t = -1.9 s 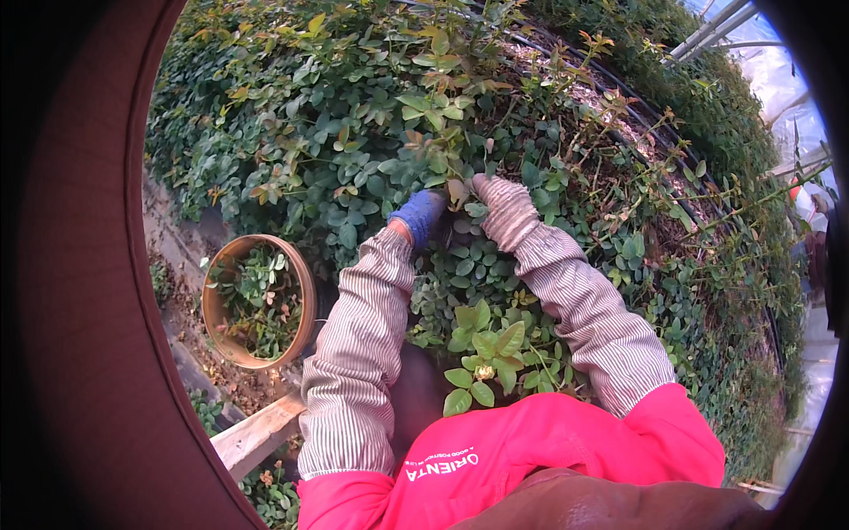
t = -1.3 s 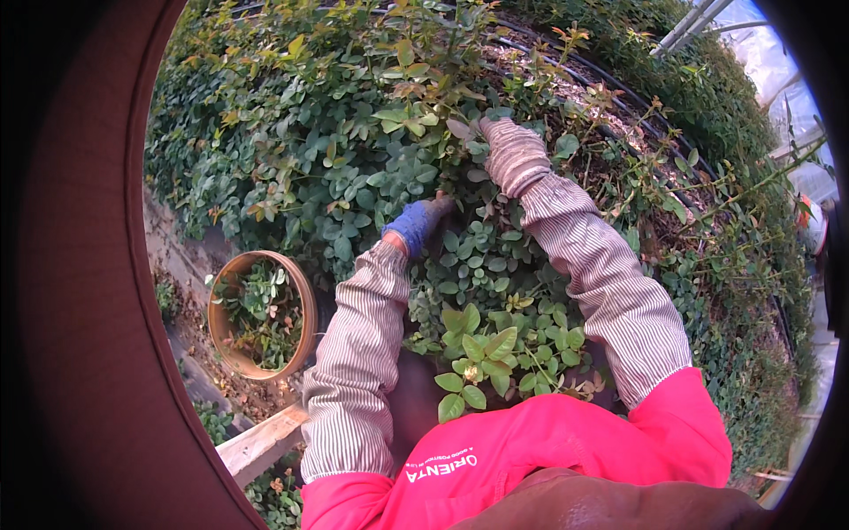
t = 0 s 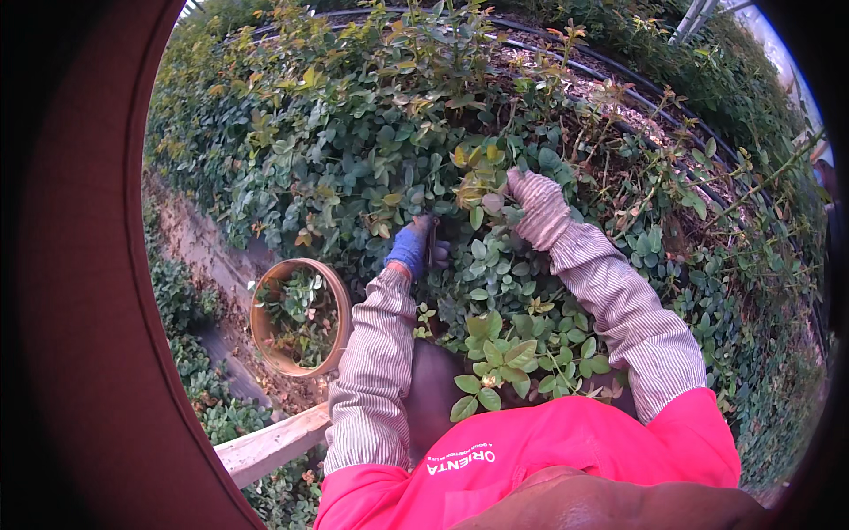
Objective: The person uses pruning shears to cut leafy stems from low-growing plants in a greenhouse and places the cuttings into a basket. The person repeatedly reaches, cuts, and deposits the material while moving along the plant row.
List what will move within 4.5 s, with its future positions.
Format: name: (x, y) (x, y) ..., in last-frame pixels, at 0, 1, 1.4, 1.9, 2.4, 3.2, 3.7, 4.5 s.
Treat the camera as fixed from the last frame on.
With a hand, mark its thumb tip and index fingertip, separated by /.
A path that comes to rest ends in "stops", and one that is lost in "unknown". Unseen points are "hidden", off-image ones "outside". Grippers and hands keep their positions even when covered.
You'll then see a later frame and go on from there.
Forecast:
metal pruning shears: (432, 228) (433, 226) (433, 227) (434, 225) (434, 226) (435, 228) (432, 215) (426, 187)
bunch of leafy cuttings: (486, 188) (428, 142) (434, 107) (415, 111) (372, 215) (426, 94) (358, 205) (488, 219)
left hand: (427, 212)/(435, 223) (429, 218)/(439, 226) (428, 217)/(439, 226) (433, 223)/(442, 224) (441, 246)/(443, 237) (428, 221)/(442, 226) (442, 236)/(439, 222) (426, 212)/(415, 193)
right hand: (496, 203)/(504, 182) (458, 139)/(454, 131) (454, 114)/(454, 105) (430, 130)/(429, 105) (394, 190)/(392, 184) (438, 118)/(446, 93) (399, 208)/(394, 187) (525, 223)/(515, 213)

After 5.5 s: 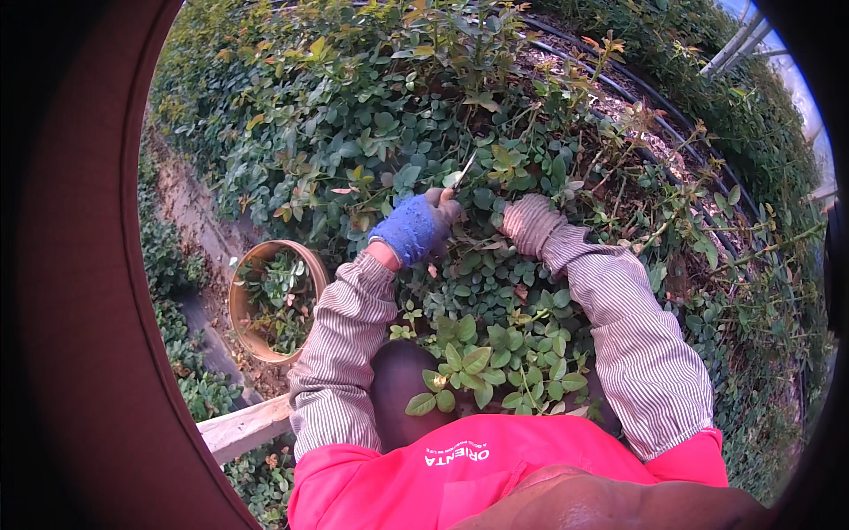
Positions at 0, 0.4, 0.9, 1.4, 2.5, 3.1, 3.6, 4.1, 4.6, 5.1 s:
metal pruning shears: (454, 187) (477, 146) (367, 150) (498, 149) hidden (505, 122) (393, 219) (478, 148) (444, 104) (447, 102)
bunch of leafy cuttings: (488, 228) (488, 230) (485, 231) (485, 236) (483, 238) (480, 237) (480, 234) (486, 236) (499, 243) (510, 241)
left hand: (449, 208)/(448, 211) (479, 159)/(468, 154) (371, 162)/(395, 151) (504, 161)/(497, 178) (514, 149)/(506, 144) (505, 141)/(502, 134) (398, 227)/(413, 215) (476, 169)/(469, 158) (443, 113)/(436, 116) (470, 104)/(461, 108)

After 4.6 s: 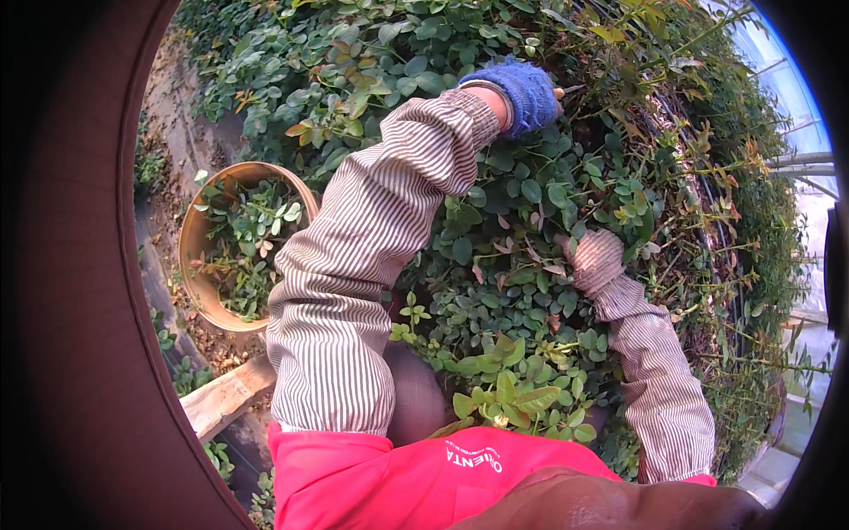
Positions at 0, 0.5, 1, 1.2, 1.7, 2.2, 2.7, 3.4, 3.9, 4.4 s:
metal pruning shears: (561, 91) (561, 90) (562, 89) (541, 66) hidden hidden hidden hidden hidden hidden
left hand: (560, 101)/(539, 96) (570, 102)/(550, 99) (552, 98)/(542, 90) (538, 76)/(527, 67) (565, 63)/(552, 53) (560, 66)/(545, 57) (552, 70)/(538, 64) (544, 73)/(535, 70) stops

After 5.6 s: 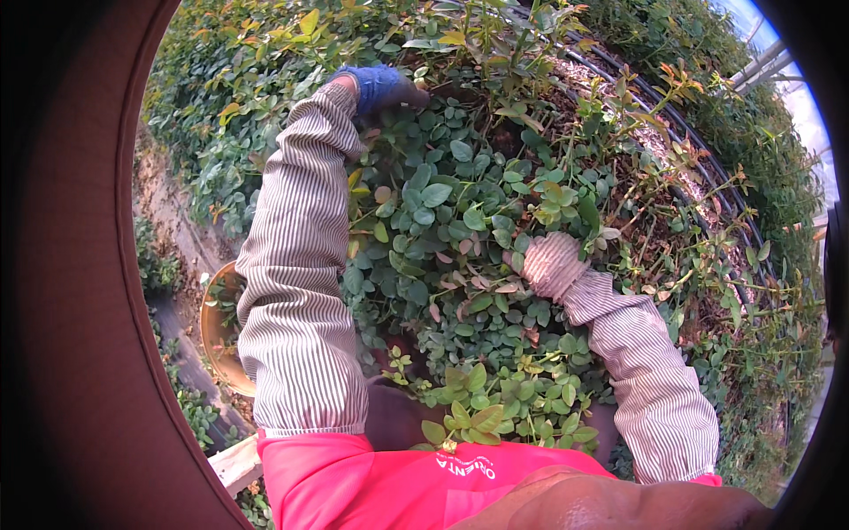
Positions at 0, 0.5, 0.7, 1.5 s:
metal pruning shears: (431, 94) (441, 88) (405, 110) (361, 406)
bunch of leafy cuttings: (495, 270) (497, 271) (497, 271) (576, 139)
left hand: (433, 100)/(406, 112) (445, 97)/(430, 92) (400, 128)/(393, 125) (362, 422)/(378, 406)
right hand: (521, 265)/(515, 256) (526, 266)/(517, 257) (522, 261)/(518, 252) (289, 303)/(299, 204)

